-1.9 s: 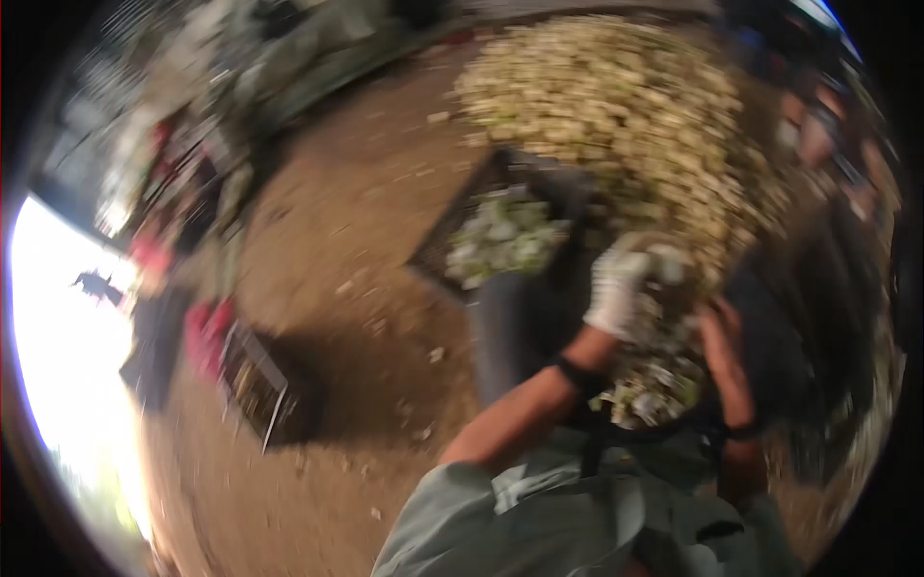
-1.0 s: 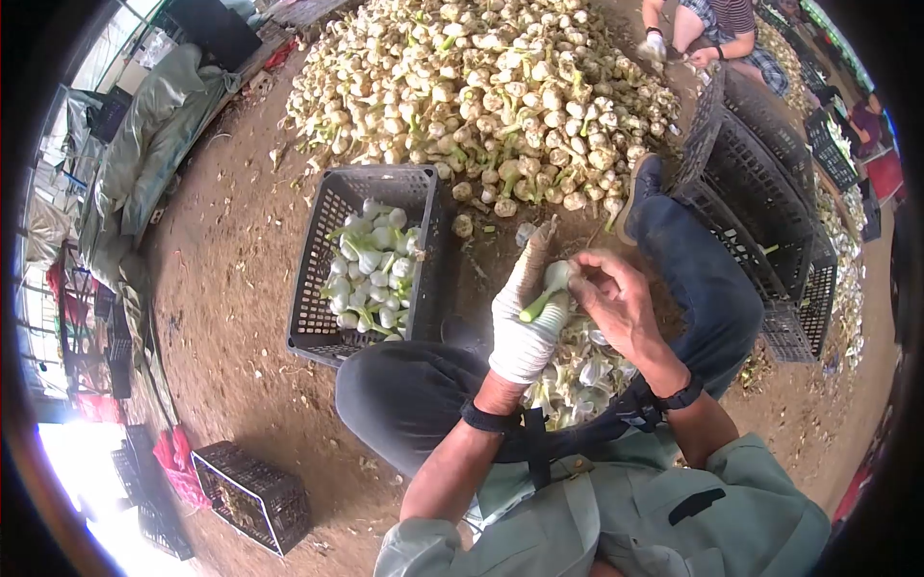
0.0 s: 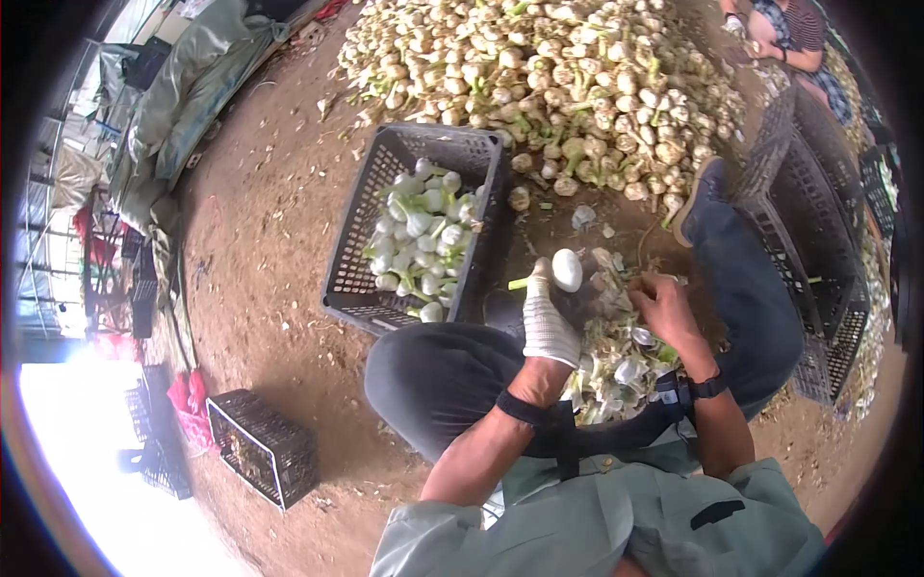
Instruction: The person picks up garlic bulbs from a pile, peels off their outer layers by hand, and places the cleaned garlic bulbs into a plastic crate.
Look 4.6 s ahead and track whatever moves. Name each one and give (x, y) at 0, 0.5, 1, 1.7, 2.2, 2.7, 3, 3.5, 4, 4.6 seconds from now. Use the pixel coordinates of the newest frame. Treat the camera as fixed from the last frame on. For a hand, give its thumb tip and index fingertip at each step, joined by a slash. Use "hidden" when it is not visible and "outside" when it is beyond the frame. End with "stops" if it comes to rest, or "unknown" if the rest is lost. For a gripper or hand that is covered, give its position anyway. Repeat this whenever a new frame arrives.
garlic bulb with green stem: hidden hidden hidden hidden (604, 222) (635, 233) (632, 249) (626, 259) (638, 243) (646, 181)
left hand: (537, 256)/(569, 254) (438, 254)/(490, 229) (502, 244)/(529, 234) (530, 256)/(541, 241) (562, 286)/(530, 244) (640, 280)/(632, 242) (618, 280)/(598, 244) (610, 334)/(580, 277) (630, 324)/(600, 265) (632, 243)/(613, 194)
right hand: (637, 290)/(636, 286) (608, 279)/(611, 274) (603, 180)/(592, 164) (618, 159)/(612, 151) (646, 170)/(635, 138) (686, 197)/(670, 161) (675, 222)/(662, 195) (669, 223)/(664, 196) (675, 209)/(673, 183) (666, 161)/(665, 140)

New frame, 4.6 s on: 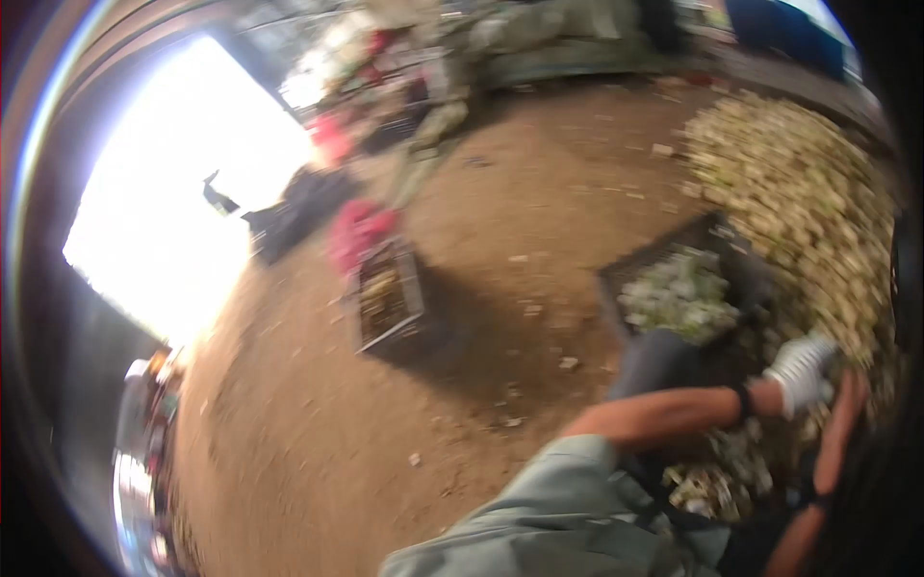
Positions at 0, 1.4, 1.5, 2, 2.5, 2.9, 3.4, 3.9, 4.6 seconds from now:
garlic bulb with green stem: (833, 366) (816, 356) (816, 357) (813, 354) (805, 350) (798, 343) (795, 360) (799, 365) (805, 360)
left hand: (819, 378)/(828, 346) (818, 319)/(818, 361) (823, 327)/(818, 357) (813, 314)/(818, 350) (801, 316)/(804, 336) (797, 312)/(798, 321) (797, 344)/(805, 339) (804, 351)/(816, 344) (804, 345)/(803, 339)
right hand: (843, 372)/(849, 362) (835, 351)/(824, 349) (831, 353)/(822, 349) (833, 355)/(824, 353) (835, 362)/(818, 374) (799, 381)/(827, 352) (823, 369)/(827, 372) (810, 367)/(808, 362) (813, 377)/(825, 370)

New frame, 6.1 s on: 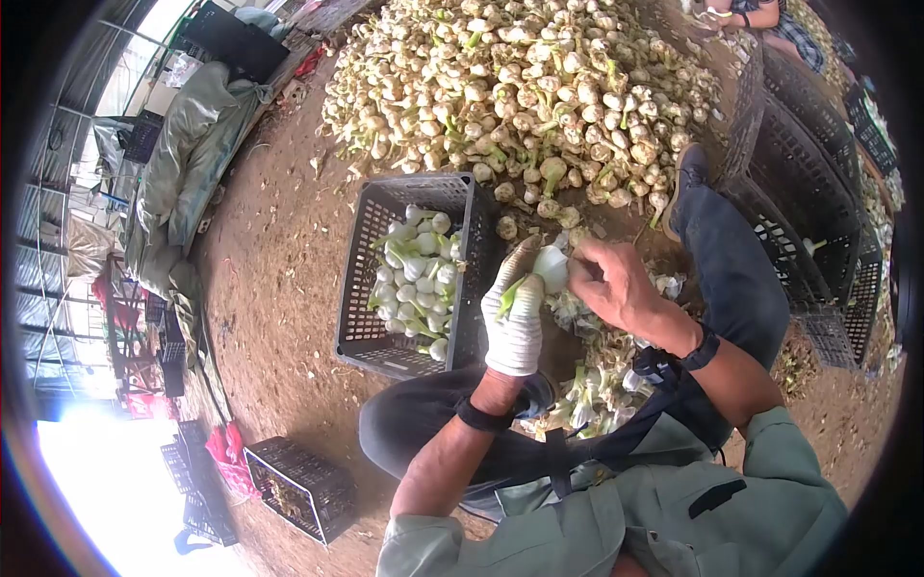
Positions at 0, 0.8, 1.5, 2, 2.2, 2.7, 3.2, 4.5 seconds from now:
garlic bulb with green stem: (547, 268) (525, 260) (460, 272) hidden hidden hidden hidden hidden
garlic bulb with green stem: hidden hidden (573, 241) (571, 235) (569, 232) (560, 218) (556, 234) (553, 261)
left hand: (536, 273)/(531, 238) (487, 254)/(510, 259) (409, 265)/(457, 256) (330, 297)/(383, 247) (397, 265)/(424, 243) (548, 249)/(519, 215) (578, 243)/(544, 209) (511, 231)/(556, 243)
right hand: (576, 267)/(590, 264) (588, 247)/(601, 247) (606, 223)/(612, 221) (583, 241)/(585, 226) (578, 239)/(574, 230) (620, 177)/(606, 157) (586, 217)/(586, 218) (581, 221)/(566, 228)

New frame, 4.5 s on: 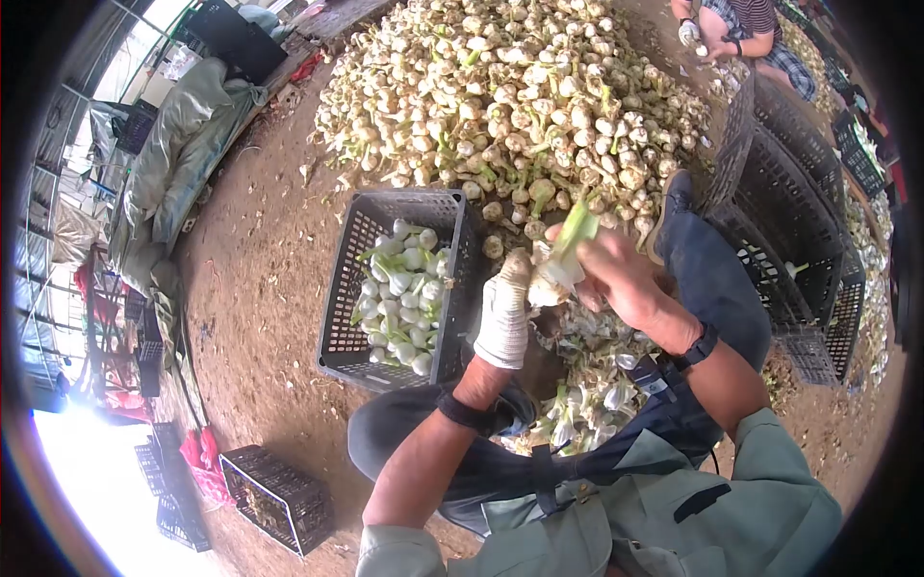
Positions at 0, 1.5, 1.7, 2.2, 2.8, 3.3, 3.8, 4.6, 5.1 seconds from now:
garlic bulb with green stem: (547, 281) (538, 268) (530, 269) (553, 282) (565, 298) (561, 294) (532, 280) hidden hidden
garlic bulb with green stem: (536, 229) (536, 229) (536, 229) (536, 229) (536, 229) (536, 229) (536, 229) (546, 251) (557, 270)
left hand: (508, 250)/(549, 264) (502, 265)/(521, 239) (499, 264)/(510, 246) (520, 260)/(540, 250) (546, 285)/(550, 254) (538, 276)/(539, 259) (499, 280)/(517, 266) (406, 269)/(447, 262) (549, 278)/(547, 258)
right hand: (577, 243)/(561, 250) (599, 241)/(609, 235) (585, 287)/(586, 235) (581, 263)/(585, 249) (588, 241)/(589, 241) (567, 262)/(569, 267) (574, 273)/(581, 267) (543, 238)/(554, 235) (578, 240)/(569, 243)

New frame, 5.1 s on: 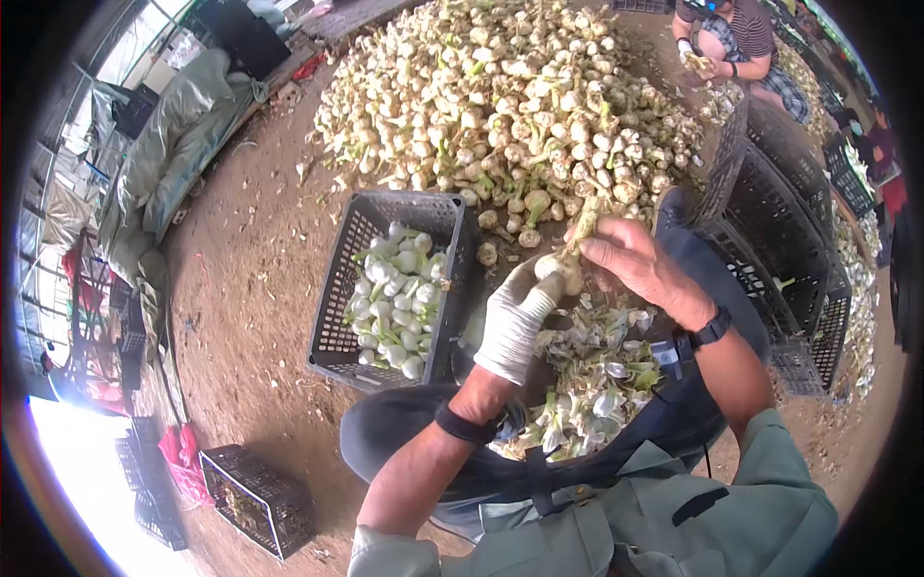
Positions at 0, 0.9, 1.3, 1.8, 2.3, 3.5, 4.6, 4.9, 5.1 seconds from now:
garlic bulb with green stem: (559, 271) (578, 274) (574, 276) (565, 270) (566, 251) (537, 271) (552, 281) stops
left hand: (555, 276)/(551, 258) (584, 288)/(560, 256) (572, 280)/(569, 259) (550, 263)/(547, 242) (545, 268)/(506, 232) (507, 255)/(530, 248) (545, 279)/(528, 255) (544, 288)/(522, 258) (545, 285)/(522, 261)
right hand: (584, 239)/(573, 244) (593, 254)/(595, 262) (611, 237)/(589, 254) (613, 275)/(592, 244) (604, 252)/(603, 224) (577, 251)/(572, 257) (582, 284)/(576, 254) (593, 292)/(587, 256) (593, 290)/(585, 259)

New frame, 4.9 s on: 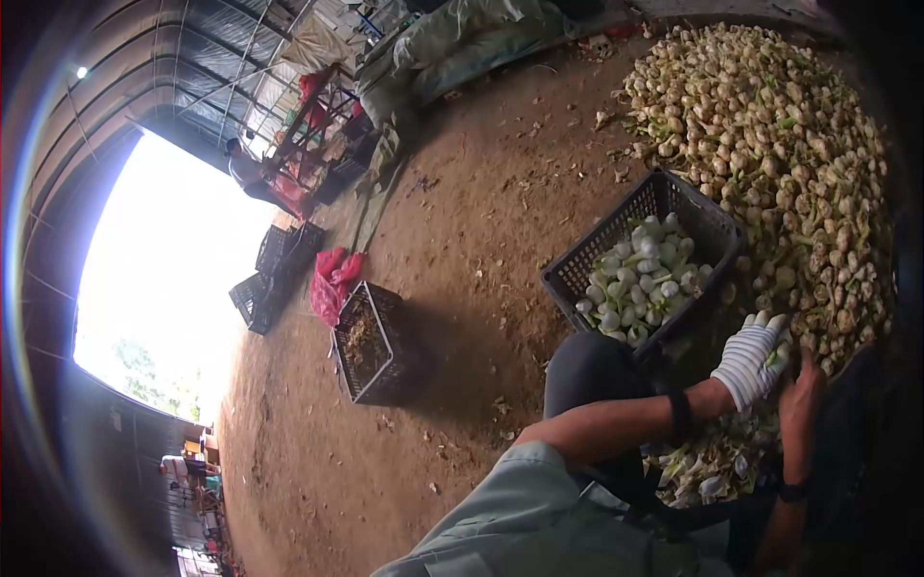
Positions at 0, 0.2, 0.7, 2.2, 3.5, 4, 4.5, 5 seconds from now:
garlic bulb with pale stem: (784, 304) (784, 304) (784, 304) (784, 304) (762, 301) (776, 315) (781, 350) (777, 346)
left hand: (779, 347)/(777, 312) (779, 345)/(775, 314) (781, 331)/(787, 316) (786, 345)/(788, 322) (721, 265)/(756, 294) (761, 317)/(758, 308) (799, 365)/(795, 321) (797, 356)/(792, 319)
right hand: (790, 381)/(805, 348) (790, 380)/(802, 350) (792, 356)/(802, 355) (804, 358)/(812, 353) (758, 308)/(768, 291) (777, 321)/(789, 301) (810, 350)/(809, 356) (807, 339)/(803, 330)

